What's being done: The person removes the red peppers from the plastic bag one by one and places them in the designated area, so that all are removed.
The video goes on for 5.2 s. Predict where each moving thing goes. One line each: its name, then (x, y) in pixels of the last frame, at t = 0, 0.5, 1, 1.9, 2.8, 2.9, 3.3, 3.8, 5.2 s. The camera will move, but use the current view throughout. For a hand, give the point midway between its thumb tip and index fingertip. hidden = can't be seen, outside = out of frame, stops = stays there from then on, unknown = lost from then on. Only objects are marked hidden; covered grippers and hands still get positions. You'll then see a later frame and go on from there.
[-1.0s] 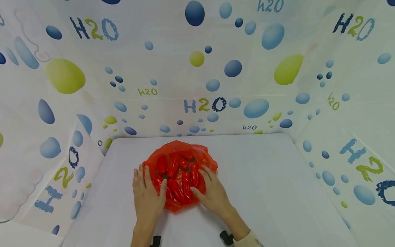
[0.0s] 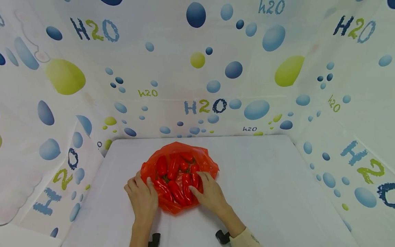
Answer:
red chili pepper: (195, 176) (195, 176) (195, 175) (196, 176) (199, 171) (200, 170) (207, 165) (215, 161) (228, 161)
right hand: (188, 181) (190, 180) (190, 181) (193, 185) (198, 179) (199, 178) (205, 173) (213, 169) (225, 166)

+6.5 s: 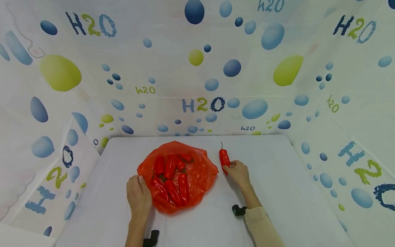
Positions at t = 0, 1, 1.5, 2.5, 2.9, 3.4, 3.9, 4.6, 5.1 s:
right hand: (223, 166) (219, 162) (208, 166) (185, 184) (182, 187) (181, 189) stops

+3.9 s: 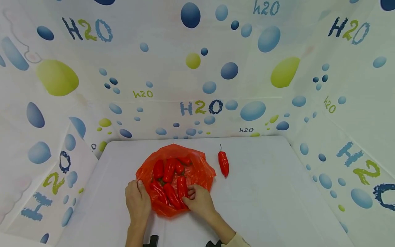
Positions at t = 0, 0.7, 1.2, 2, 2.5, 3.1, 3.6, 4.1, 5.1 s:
red chili pepper: (182, 189) (181, 188) (181, 188) (187, 177) (197, 167) (208, 162) (213, 162) (216, 162) (220, 163)
right hand: (180, 194) (181, 196) (182, 195) (189, 185) (197, 176) (206, 170) (210, 170) (213, 170) (219, 170)

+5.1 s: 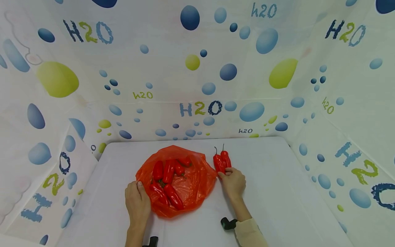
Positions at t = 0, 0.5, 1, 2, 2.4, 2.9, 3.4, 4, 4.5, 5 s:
red chili pepper: (226, 160) (230, 159) (234, 159) stops
red chili pepper: (219, 164) (224, 164) (227, 163) stops
right hand: (218, 171) (223, 170) (226, 169) (230, 168) (233, 167) (228, 164) (215, 164) (197, 171) (185, 182) (176, 192)

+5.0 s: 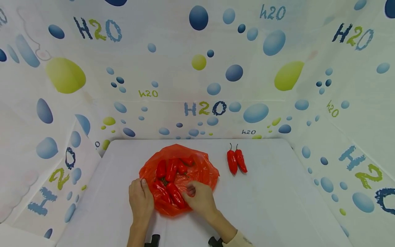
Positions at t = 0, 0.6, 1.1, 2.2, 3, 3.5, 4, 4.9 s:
red chili pepper: (175, 195) (175, 193) (175, 194) (177, 190) (181, 181) (186, 175) (191, 171) (205, 163)
right hand: (179, 191) (176, 199) (175, 201) (176, 198) (180, 189) (184, 184) (189, 179) (202, 171)

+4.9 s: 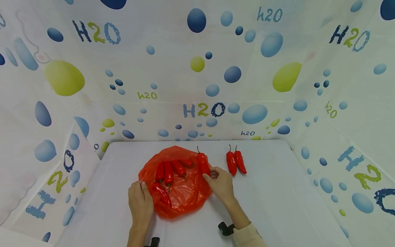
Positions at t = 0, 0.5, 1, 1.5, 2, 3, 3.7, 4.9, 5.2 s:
red chili pepper: (231, 163) (231, 163) (231, 163) (231, 163) (231, 163) (240, 160) stops
red chili pepper: (204, 165) (211, 162) (218, 161) (223, 161) (225, 163) (232, 164) stops
right hand: (201, 172) (208, 169) (215, 167) (219, 168) (222, 169) (229, 169) (232, 166) (206, 168) (201, 172)

